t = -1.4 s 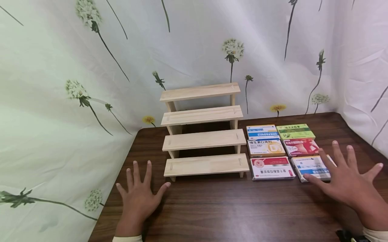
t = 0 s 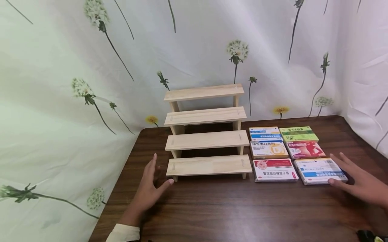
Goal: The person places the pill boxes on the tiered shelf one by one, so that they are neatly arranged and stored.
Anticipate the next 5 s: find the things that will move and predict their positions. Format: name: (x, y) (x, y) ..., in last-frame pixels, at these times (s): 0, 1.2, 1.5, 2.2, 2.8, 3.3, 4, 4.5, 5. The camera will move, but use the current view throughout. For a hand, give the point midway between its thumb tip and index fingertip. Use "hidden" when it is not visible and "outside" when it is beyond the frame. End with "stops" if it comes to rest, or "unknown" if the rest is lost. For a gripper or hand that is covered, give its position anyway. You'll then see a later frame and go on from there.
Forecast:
white and blue pill box: (320, 171) (320, 171) (320, 171) (321, 171) (321, 173) (322, 174) (325, 171) (325, 167) (315, 155)
left hand: (156, 165) (163, 155) stops
right hand: (322, 165) (325, 169) (323, 170) (320, 171) (323, 175) (325, 174) (327, 171) (325, 167) (317, 156)

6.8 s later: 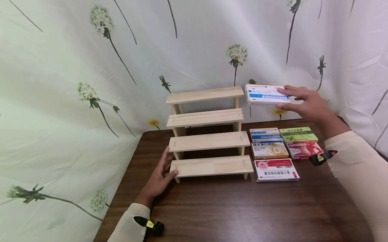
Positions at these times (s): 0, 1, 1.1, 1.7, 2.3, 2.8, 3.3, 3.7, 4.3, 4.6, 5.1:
white and blue pill box: (268, 94) (229, 91) (225, 91) (203, 90) (192, 90) (189, 93) stops
right hand: (269, 96) (230, 93) (226, 93) (204, 90) (192, 90) (189, 91) (188, 93) (188, 94) (191, 95) (200, 93) (210, 103)

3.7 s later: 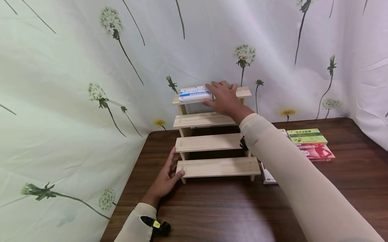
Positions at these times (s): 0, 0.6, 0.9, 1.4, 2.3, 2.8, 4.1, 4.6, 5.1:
white and red pill box: (267, 175) (267, 175) (267, 175) (267, 175) (267, 175) (267, 175) (267, 175) (285, 166) (284, 166)
right hand: (195, 94) (198, 95) (207, 94) (218, 104) (256, 125) (275, 137) (288, 168) (286, 172) (286, 174)

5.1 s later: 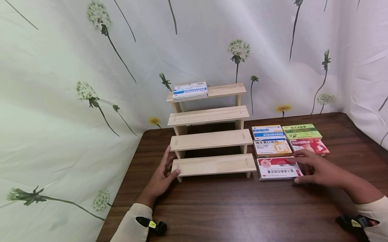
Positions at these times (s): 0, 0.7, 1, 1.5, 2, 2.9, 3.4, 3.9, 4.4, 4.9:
white and red pill box: (279, 168) (280, 169) (280, 170) (280, 170) (283, 166) (285, 153) (287, 149) (289, 138) (290, 124) (280, 103)
right hand: (282, 171) (282, 171) (282, 173) (283, 173) (288, 170) (291, 159) (293, 156) (295, 143) (296, 128) (286, 104)

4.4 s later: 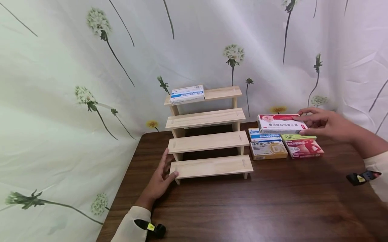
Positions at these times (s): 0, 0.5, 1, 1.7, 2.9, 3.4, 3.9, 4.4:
white and red pill box: (283, 124) (273, 103) (265, 87) (248, 83) (227, 88) (224, 90) stops
right hand: (290, 128) (280, 105) (270, 89) (252, 81) (229, 87) (226, 88) stops

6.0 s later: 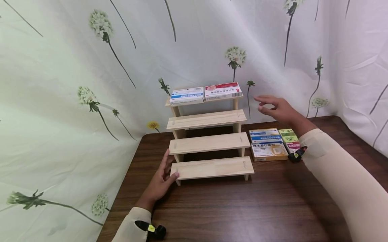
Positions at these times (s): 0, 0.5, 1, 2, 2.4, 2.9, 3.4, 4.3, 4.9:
right hand: (248, 104) (259, 111) (274, 117) (299, 131) (303, 137) (304, 141) (305, 144) (308, 148) (307, 152)

